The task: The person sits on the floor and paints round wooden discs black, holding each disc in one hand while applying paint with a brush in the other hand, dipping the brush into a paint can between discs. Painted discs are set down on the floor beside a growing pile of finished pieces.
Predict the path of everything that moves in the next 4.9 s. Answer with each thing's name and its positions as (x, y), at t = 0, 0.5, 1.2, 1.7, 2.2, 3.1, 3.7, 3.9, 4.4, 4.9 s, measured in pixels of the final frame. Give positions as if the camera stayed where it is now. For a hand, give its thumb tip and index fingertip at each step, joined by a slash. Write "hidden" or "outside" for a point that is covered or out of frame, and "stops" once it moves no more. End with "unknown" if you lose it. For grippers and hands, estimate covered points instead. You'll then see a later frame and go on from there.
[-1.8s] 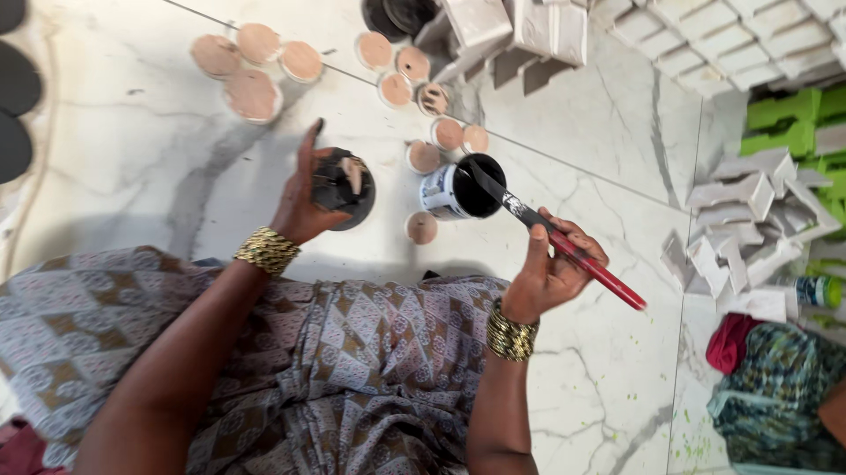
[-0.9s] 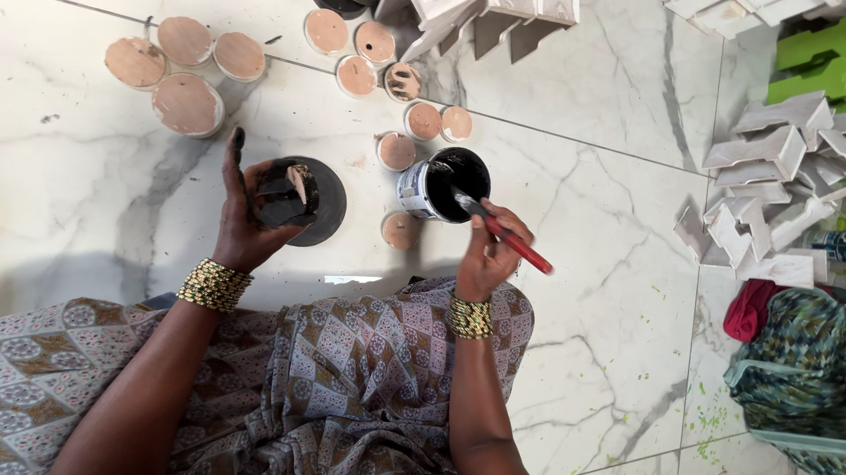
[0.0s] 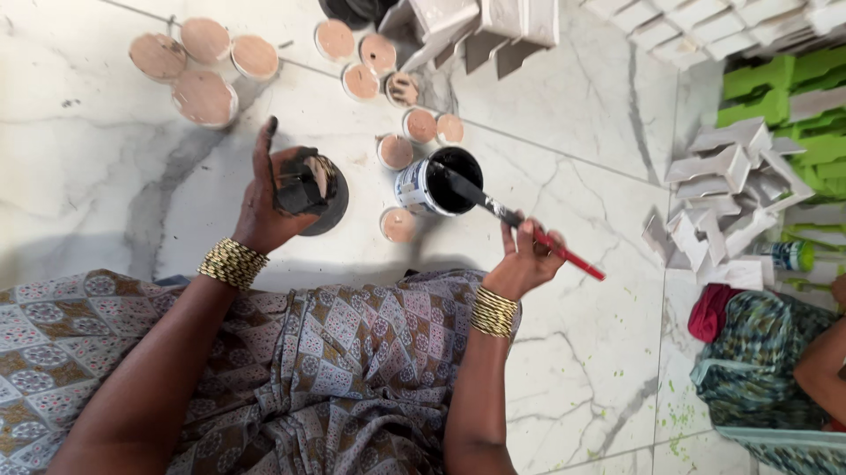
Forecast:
red-handled paintbrush: (524, 227) (491, 196) (460, 204) (519, 196) (478, 206) (480, 201) (461, 192) (455, 213) (460, 197) (473, 206)
small black-painted wooden disc: (309, 183) (333, 164) (336, 160) (317, 158) (304, 183) (339, 159) (336, 159) (332, 150) stops
left hand: (324, 215)/(264, 124) (341, 192)/(293, 106) (347, 185)/(292, 99) (333, 191)/(261, 101) (318, 215)/(252, 126) (339, 193)/(311, 110) (348, 188)/(286, 101) (345, 183)/(267, 93) (346, 184)/(263, 100) (337, 185)/(260, 97)
right hand: (526, 227)/(548, 232) (489, 197)/(526, 193) (447, 198)/(490, 189) (509, 186)/(542, 188) (460, 196)/(482, 195) (489, 204)/(521, 198) (455, 190)/(497, 185) (444, 203)/(487, 198) (451, 198)/(496, 195) (454, 201)/(501, 195)

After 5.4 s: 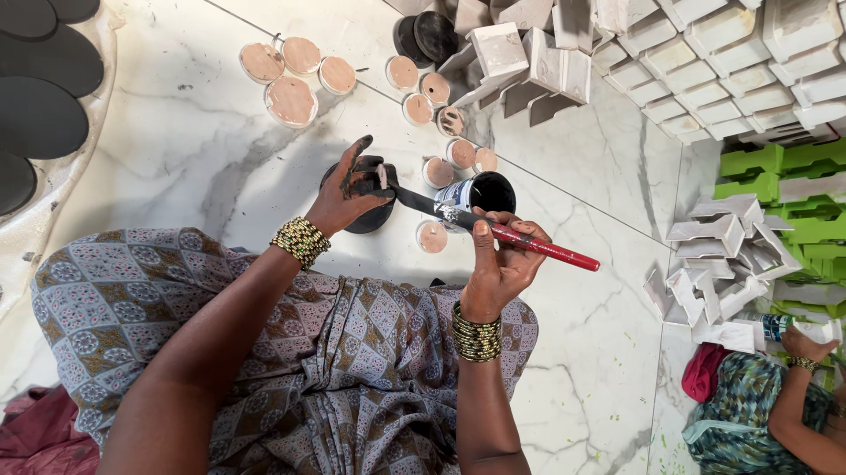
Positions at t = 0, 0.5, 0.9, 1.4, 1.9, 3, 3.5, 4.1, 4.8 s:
red-handled paintbrush: (492, 230) (557, 242) (523, 236) (546, 257) (528, 229) (493, 198) (488, 203) (489, 211) (489, 231)
small black-painted wooden disc: (379, 178) (367, 181) (349, 182) (358, 184) (381, 182) stops
left hand: (384, 204)/(368, 139) (370, 207)/(359, 151) (351, 199)/(350, 167) (359, 204)/(355, 164) (386, 217)/(363, 130) (387, 216)/(353, 123) (380, 210)/(343, 121) (383, 212)/(375, 152) (377, 211)/(369, 144)
right hand: (479, 223)/(518, 222) (559, 238)/(591, 246) (510, 228)/(537, 228) (547, 257)/(566, 264) (553, 238)/(567, 239) (487, 197)/(524, 194) (476, 198)/(512, 194) (476, 209)/(513, 206) (468, 229)/(501, 229)

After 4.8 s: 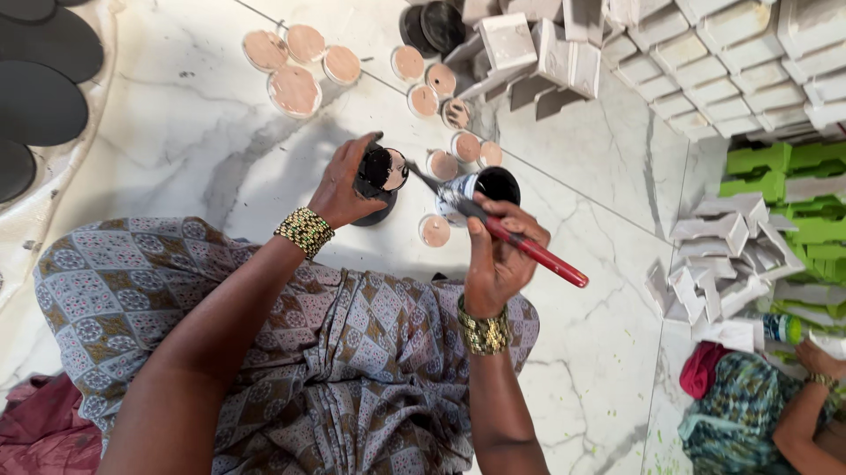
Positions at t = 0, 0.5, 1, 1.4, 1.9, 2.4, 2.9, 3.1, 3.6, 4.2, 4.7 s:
red-handled paintbrush: (494, 226) (479, 227) (483, 222) (489, 222) (488, 215) (481, 235) (448, 235) (466, 230) (477, 215) (457, 225) (478, 210)
right hand: (472, 223)/(506, 223) (456, 225)/(485, 224) (469, 217)/(500, 213) (471, 217)/(507, 217) (471, 212)/(504, 212) (457, 225)/(487, 225) (422, 225)/(446, 225) (444, 221)/(467, 224) (457, 208)/(484, 209) (437, 224)/(466, 217) (460, 207)/(490, 207)

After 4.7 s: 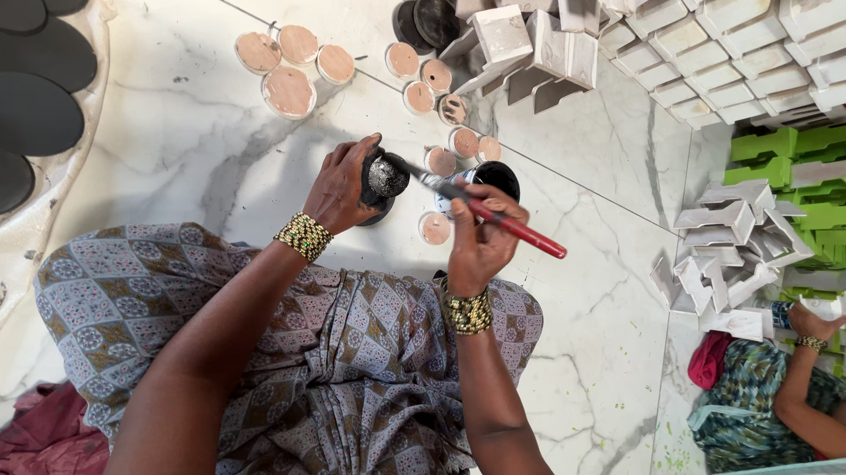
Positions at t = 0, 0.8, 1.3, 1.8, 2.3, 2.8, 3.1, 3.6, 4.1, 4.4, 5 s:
red-handled paintbrush: (476, 206) (483, 227) (483, 223) (503, 210) (490, 201) (480, 219) (491, 220) (491, 218) (485, 216) (481, 218) (486, 226)
small black-painted wooden disc: (387, 174) (389, 174) (388, 173) (376, 155) (380, 165) (372, 168) (376, 171) (375, 167) (366, 151) (363, 146) (338, 147)
left hand: (380, 208)/(375, 135) (380, 208)/(378, 138) (380, 203)/(381, 137) (361, 162)/(366, 148) (360, 166)/(375, 155) (346, 170)/(369, 155) (351, 174)/(372, 156) (347, 168)/(373, 153) (346, 152)/(347, 157) (345, 152)/(345, 153) (309, 136)/(357, 152)
right hand: (458, 203)/(488, 202) (466, 223)/(498, 223) (467, 215)/(495, 217) (488, 208)/(527, 207) (473, 197)/(509, 195) (463, 218)/(500, 216) (474, 216)/(510, 219) (467, 215)/(501, 214) (475, 211)/(508, 215) (467, 212)/(504, 219) (476, 221)/(508, 229)

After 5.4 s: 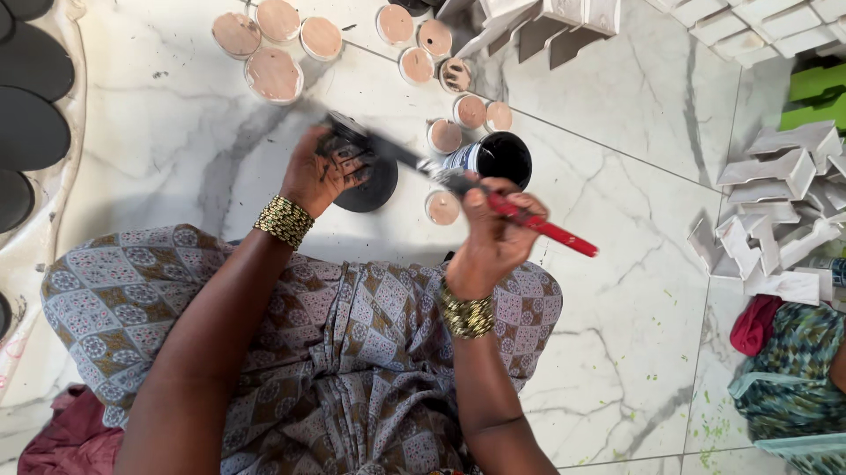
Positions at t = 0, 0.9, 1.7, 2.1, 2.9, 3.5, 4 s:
red-handled paintbrush: (486, 199) (483, 187) (469, 185) (488, 185) (467, 192) (488, 221) (480, 202)
small black-painted wooden disc: (346, 133) (374, 149) (386, 149) (390, 152) (341, 159) (346, 160) (357, 129)
left hand: (325, 128)/(350, 131) (379, 191)/(356, 109) (382, 184)/(374, 111) (383, 187)/(384, 117) (316, 153)/(337, 154) (322, 158)/(347, 160) (344, 123)/(349, 132)
right hand: (472, 196)/(512, 198) (462, 180)/(498, 180) (452, 180)/(489, 174) (477, 181)/(516, 178) (450, 191)/(485, 188) (466, 218)/(497, 213) (469, 200)/(504, 202)

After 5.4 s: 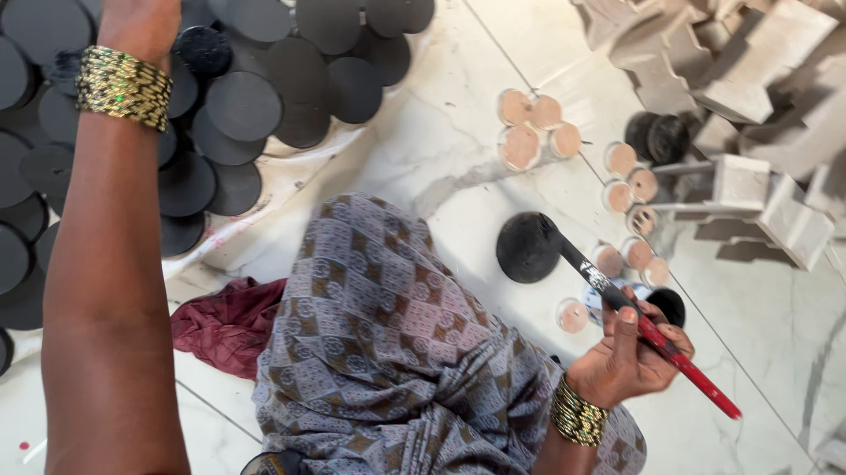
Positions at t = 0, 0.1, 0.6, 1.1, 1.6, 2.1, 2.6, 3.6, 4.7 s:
red-handled paintbrush: (632, 314) (637, 324) (692, 361) (662, 375) (663, 383) (662, 382) (654, 351) (666, 331) (676, 347)
small tan wooden disc: (617, 197) (617, 197) (617, 197) (592, 183) (584, 195) (569, 196) (509, 219) (572, 249) (572, 241)
right hand: (626, 310)/(662, 326) (631, 313)/(666, 329) (689, 359)/(714, 383) (660, 377)/(681, 397) (664, 388)/(685, 407) (663, 388)/(680, 403) (659, 364)/(676, 374) (658, 329)/(698, 348) (660, 335)/(701, 353)

